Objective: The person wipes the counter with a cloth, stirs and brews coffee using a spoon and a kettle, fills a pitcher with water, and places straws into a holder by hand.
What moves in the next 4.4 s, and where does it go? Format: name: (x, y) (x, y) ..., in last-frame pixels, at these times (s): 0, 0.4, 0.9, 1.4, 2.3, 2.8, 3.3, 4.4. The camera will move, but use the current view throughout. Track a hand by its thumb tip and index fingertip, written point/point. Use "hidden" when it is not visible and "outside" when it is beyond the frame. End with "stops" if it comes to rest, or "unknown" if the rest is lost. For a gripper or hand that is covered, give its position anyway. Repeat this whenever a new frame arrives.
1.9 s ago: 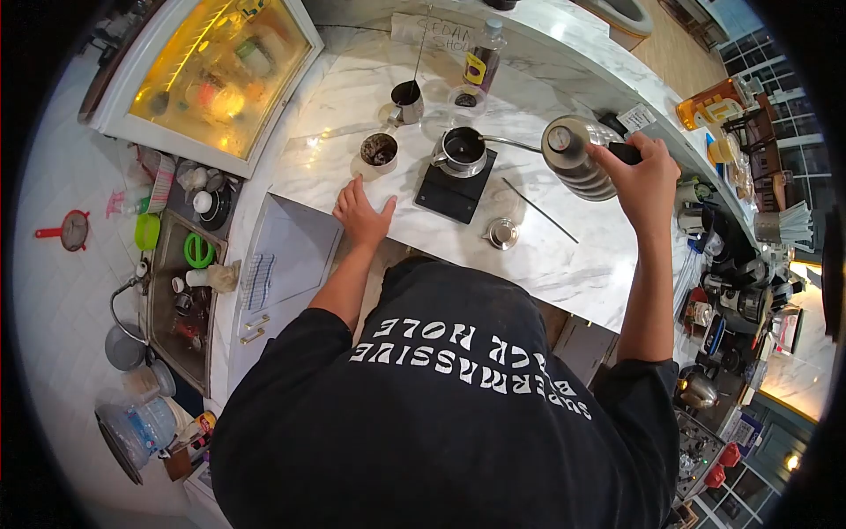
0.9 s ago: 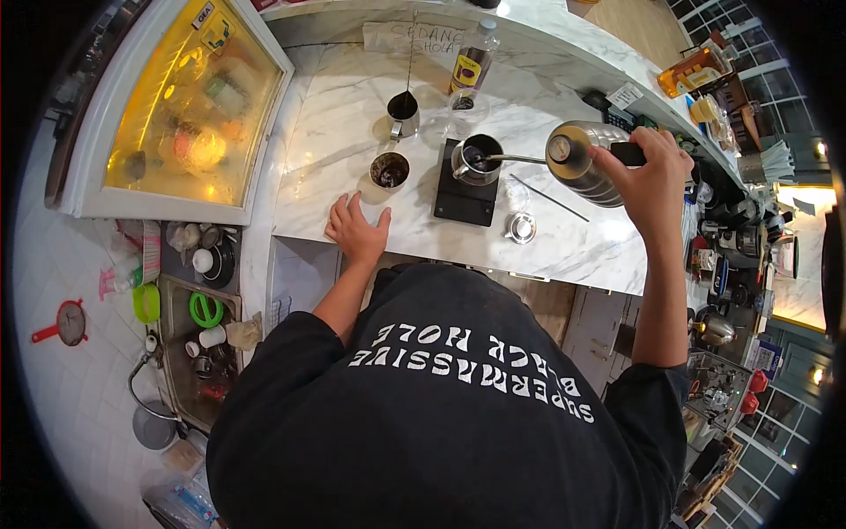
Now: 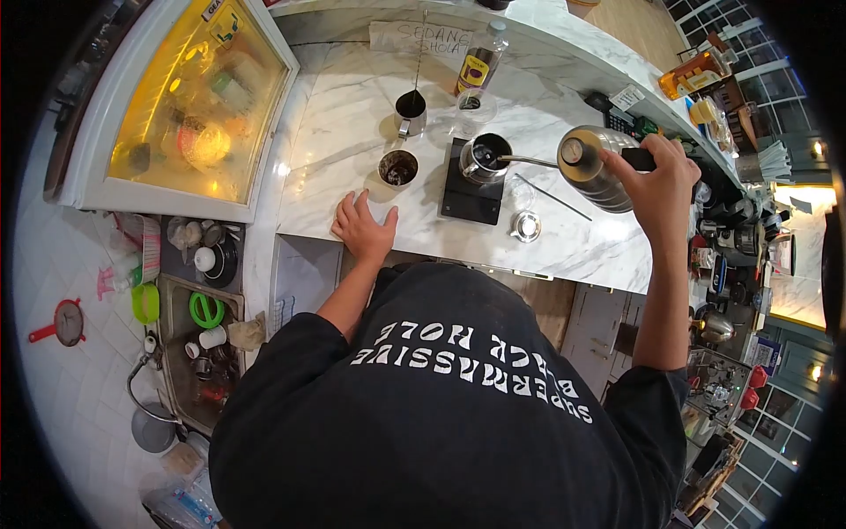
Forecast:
steel gooseneck kettle: (599, 167) (598, 159) (588, 152) (583, 142) (583, 143) (597, 190) (579, 176) (550, 116)
right hand: (607, 156)/(639, 157) (602, 147)/(633, 148) (594, 146)/(624, 143) (587, 141)/(619, 138) (588, 146)/(620, 141) (624, 174)/(642, 192) (621, 177)/(619, 187) (578, 121)/(574, 137)

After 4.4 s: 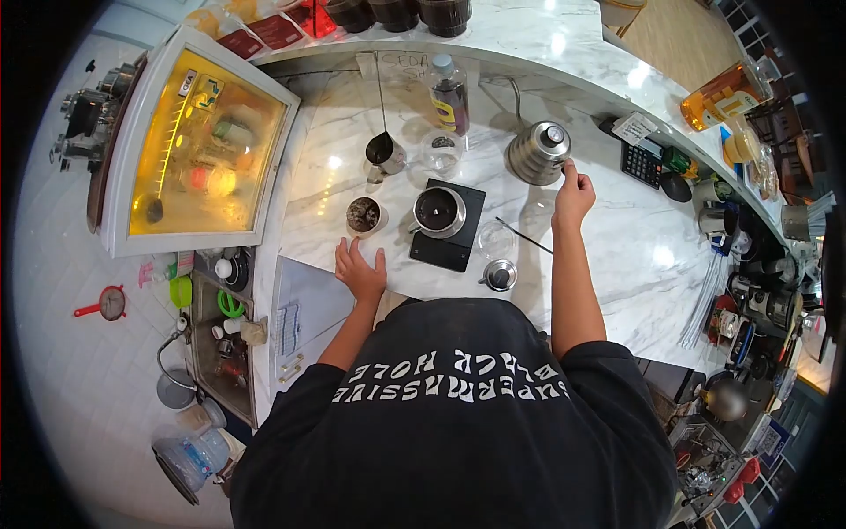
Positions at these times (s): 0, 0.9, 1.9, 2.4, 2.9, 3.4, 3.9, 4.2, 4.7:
left hand: (380, 252)/(354, 238) (387, 268)/(363, 249) (391, 320)/(355, 295) (406, 405)/(371, 393) (368, 444)/(339, 439) (339, 476)/(326, 474) (305, 471)/(300, 473) (284, 466)/(283, 470) (276, 466)/(277, 468)
right hand: (569, 159)/(564, 178) (488, 296)/(503, 262) (474, 313)/(493, 286) (452, 369)/(457, 346) (368, 419)/(361, 393) (302, 450)/(294, 436) (234, 442)/(229, 427) (204, 433)/(203, 421) (191, 428)/(201, 430)

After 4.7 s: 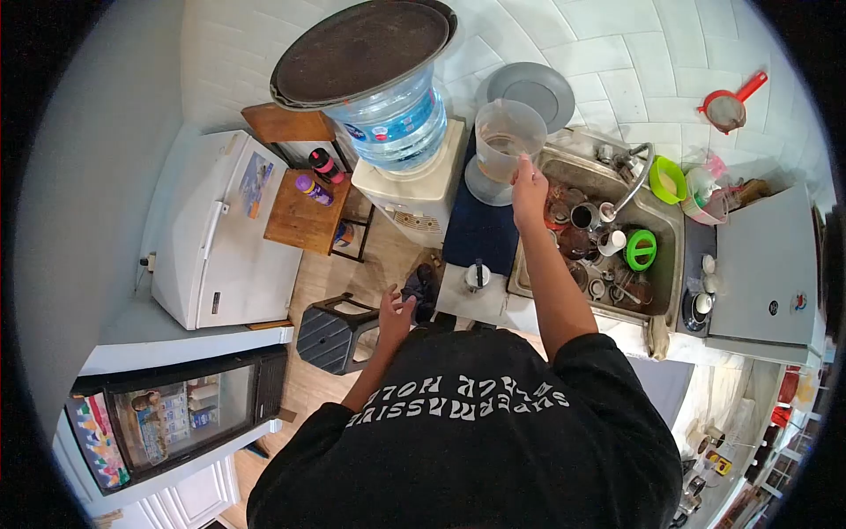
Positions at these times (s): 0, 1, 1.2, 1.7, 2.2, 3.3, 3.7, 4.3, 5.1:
clear plastic pitcher: (508, 143) (603, 297) (620, 375) (619, 498) outside (686, 520) (692, 516) (698, 514) (701, 513)
left hand: (413, 298)/(395, 285) (425, 318)/(420, 297) (442, 326)/(434, 301) (529, 397)/(525, 364) (606, 450)/(620, 428) (680, 443)/(694, 430) stops
right hand: (522, 155)/(512, 174) (608, 343)/(589, 351) (616, 417)/(599, 418) (609, 527)/(598, 525) outside outside (691, 528)/outside (699, 523)/(689, 528) (704, 519)/(693, 527)

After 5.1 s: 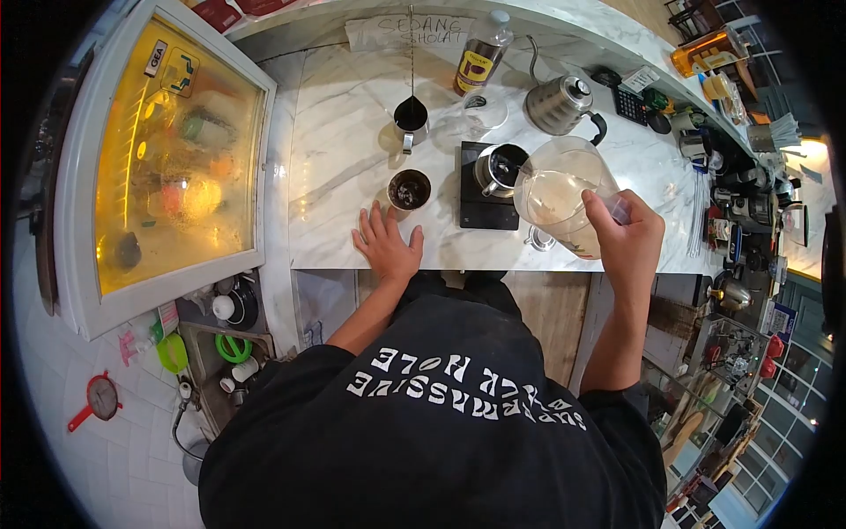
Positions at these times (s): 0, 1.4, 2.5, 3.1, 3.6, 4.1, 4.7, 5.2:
clear plastic pitcher: (567, 194) (572, 203) (572, 202) (576, 203) (578, 191) (581, 188) (577, 175) (571, 173)
right hand: (588, 194)/(603, 218) (595, 205)/(611, 230) (594, 203)/(610, 226) (596, 206)/(612, 225) (604, 195)/(619, 208) (606, 193)/(619, 200) (600, 178)/(619, 190) (589, 176)/(611, 185)

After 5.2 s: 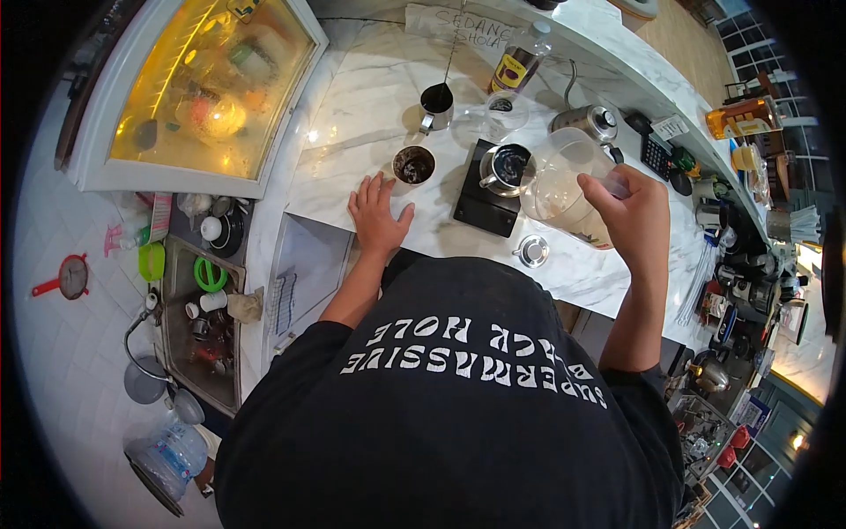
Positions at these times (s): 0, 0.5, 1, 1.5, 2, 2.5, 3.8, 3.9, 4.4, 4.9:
clear plastic pitcher: (571, 184) (570, 189) (580, 217) (589, 225) (600, 208) (594, 252) (591, 266) stops
small round steel lid: (533, 250) (533, 250) (533, 250) (533, 250) (533, 250) (533, 250) (533, 250) (533, 250) (533, 250) (501, 260)
left hand: (409, 207)/(392, 181) (409, 206)/(392, 181) (410, 206)/(393, 181) (409, 205)/(393, 179) (409, 206)/(393, 180) (409, 204)/(392, 179) (409, 212)/(396, 184) (409, 214)/(396, 185) (402, 226)/(396, 194) (402, 225)/(396, 193)
right hand: (583, 180)/(605, 198) (593, 180)/(609, 203) (616, 233)/(618, 253) (611, 249)/(606, 263) (620, 232)/(616, 242) (608, 281)/(603, 288) (566, 311)/(557, 308) (536, 292)/(537, 292) (494, 275)/(515, 261) (485, 275)/(510, 265)

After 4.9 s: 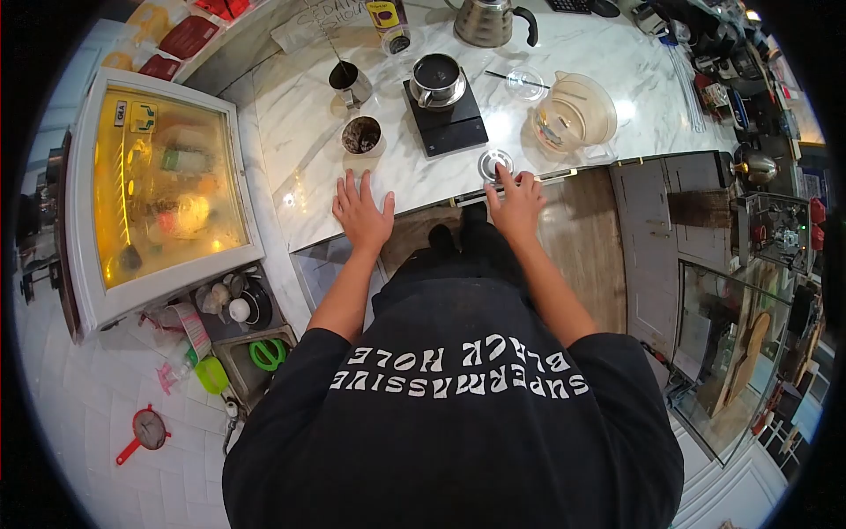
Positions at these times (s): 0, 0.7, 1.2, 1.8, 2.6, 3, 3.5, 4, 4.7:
clear plastic pitcher: (574, 115) (574, 115) (574, 115) (574, 115) (574, 115) (577, 114) (619, 119) (666, 93) (646, 40)
small round steel lid: (496, 165) (503, 171) (460, 72) (437, 72) stops
right hand: (491, 187)/(505, 164) (497, 181)/(491, 190) (475, 84)/(468, 100) (447, 78)/(454, 97) (608, 135)/(620, 133) (597, 135)/(596, 128) (638, 144)/(635, 135) (680, 115)/(676, 110) (659, 52)/(655, 52)

